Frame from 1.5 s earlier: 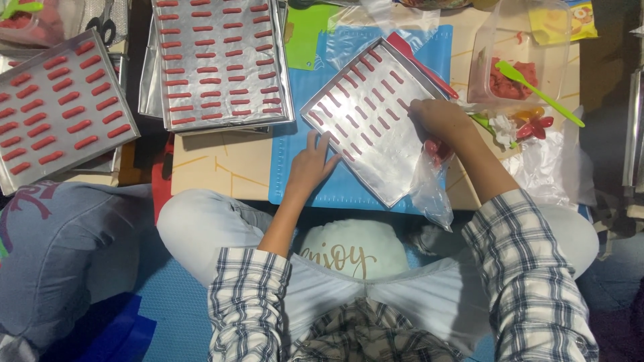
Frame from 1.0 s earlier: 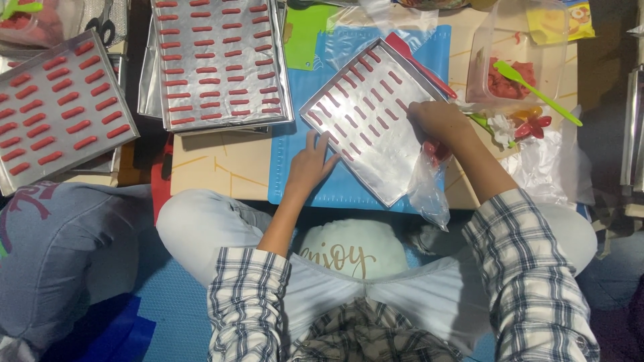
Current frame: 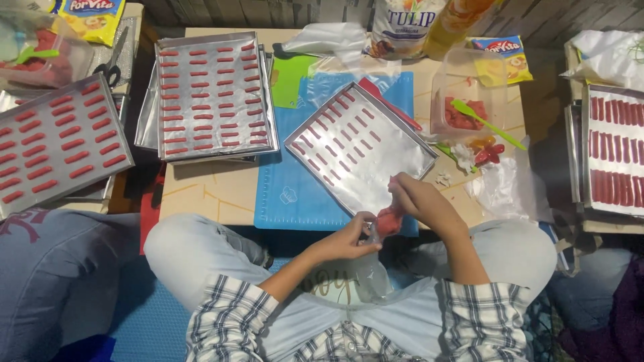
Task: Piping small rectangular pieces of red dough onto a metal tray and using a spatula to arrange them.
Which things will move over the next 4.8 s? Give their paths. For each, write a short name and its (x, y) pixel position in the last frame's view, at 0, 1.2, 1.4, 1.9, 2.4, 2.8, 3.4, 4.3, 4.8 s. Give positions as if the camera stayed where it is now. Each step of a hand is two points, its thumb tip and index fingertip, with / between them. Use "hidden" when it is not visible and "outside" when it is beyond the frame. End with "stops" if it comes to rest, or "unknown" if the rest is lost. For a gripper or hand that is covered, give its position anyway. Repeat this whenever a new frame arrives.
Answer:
clear piping bag of red dough: (388, 218) (363, 212) (366, 213) (366, 217) (363, 217) (363, 217) (365, 216) (395, 200) (410, 171)
left hand: (378, 247)/(374, 219) (360, 216)/(345, 241) (361, 217)/(348, 237) (367, 227)/(373, 244) (365, 227)/(370, 243) (363, 225)/(369, 241) (363, 224)/(368, 240) (367, 237)/(367, 221) (391, 196)/(391, 186)
right hand: (393, 187)/(395, 192) (368, 193)/(355, 181) (361, 199)/(355, 188) (352, 203)/(348, 203) (352, 192)/(354, 209) (354, 190)/(350, 198) (357, 183)/(352, 206) (386, 164)/(388, 167) (398, 166)/(399, 153)

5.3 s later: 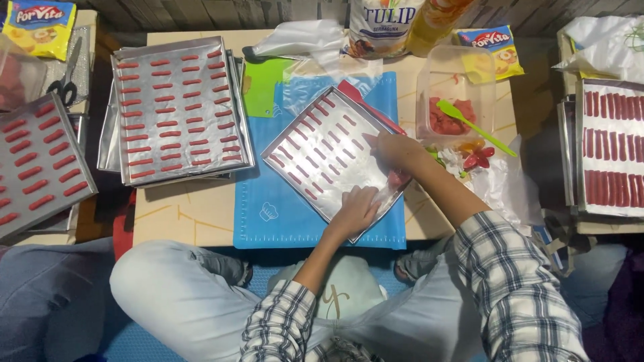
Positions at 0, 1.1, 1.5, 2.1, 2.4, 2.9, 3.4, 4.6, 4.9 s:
right hand: (381, 167)/(381, 148) (381, 165)/(382, 142) (381, 164)/(381, 141) (385, 164)/(382, 149) (386, 163)/(382, 150) (390, 159)/(384, 149) (387, 159)/(382, 150) (391, 156)/(386, 152) (393, 157)/(387, 153)

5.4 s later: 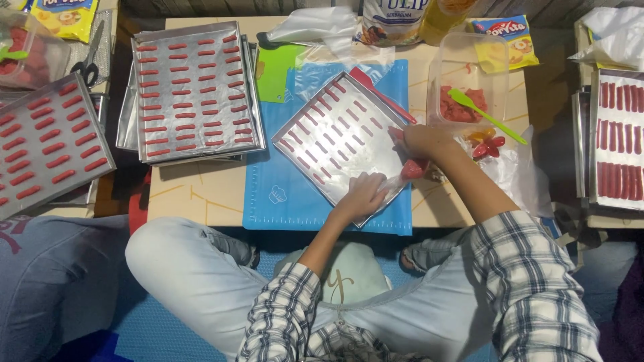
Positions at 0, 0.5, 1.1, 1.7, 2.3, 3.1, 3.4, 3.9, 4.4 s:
metal baking tray partly filled with red dough strips: (349, 147) (352, 146) (348, 153) (338, 144) (358, 129) (357, 142) (356, 146) (358, 146) (354, 143)
clear piping bag of red dough: (413, 168) (435, 175) (463, 178) (466, 183) stops
lime green silicone spatula: (487, 116) (487, 116) (487, 116) (487, 116) (499, 103) (394, 245) (357, 228) (355, 218) (360, 241)
left hand: (387, 191)/(386, 180) (381, 202)/(382, 183) (322, 198)/(323, 197) (305, 189)/(284, 162) (314, 208)/(308, 168) (311, 210)/(307, 166) (314, 214)/(309, 168) stops
right hand: (399, 143)/(410, 146) (428, 145)/(445, 148) (451, 162)/(451, 147) (508, 148)/(515, 123) (502, 108)/(500, 99) (406, 307)/(393, 261) (357, 269)/(353, 240) (355, 257)/(350, 228) (358, 276)/(355, 248)

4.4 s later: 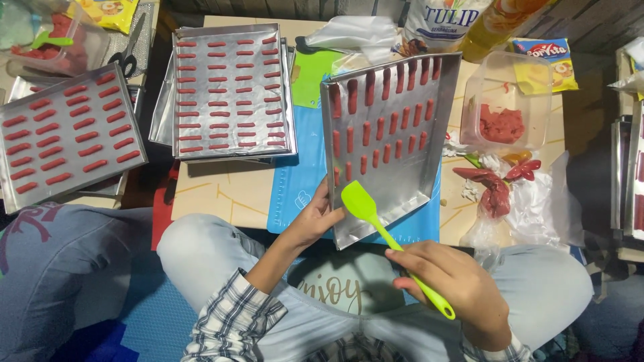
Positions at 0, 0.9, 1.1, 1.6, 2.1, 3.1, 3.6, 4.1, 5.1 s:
metal baking tray partly filled with red dough strips: (386, 146) (388, 142) (392, 143) (398, 146) (404, 150) (406, 153) (405, 156) (406, 159) (407, 161)
lime green silicone spatula: (395, 247) (391, 247) (397, 239) (407, 240) (414, 233) (411, 238) (416, 236) (421, 230) (431, 227)
right hand: (393, 283)/(391, 254) (388, 279)/(385, 250) (393, 272)/(392, 245) (402, 262)/(402, 242) (409, 259)/(410, 236) (404, 263)/(408, 240) (412, 257)/(412, 234) (420, 250)/(419, 229) (429, 244)/(430, 225)

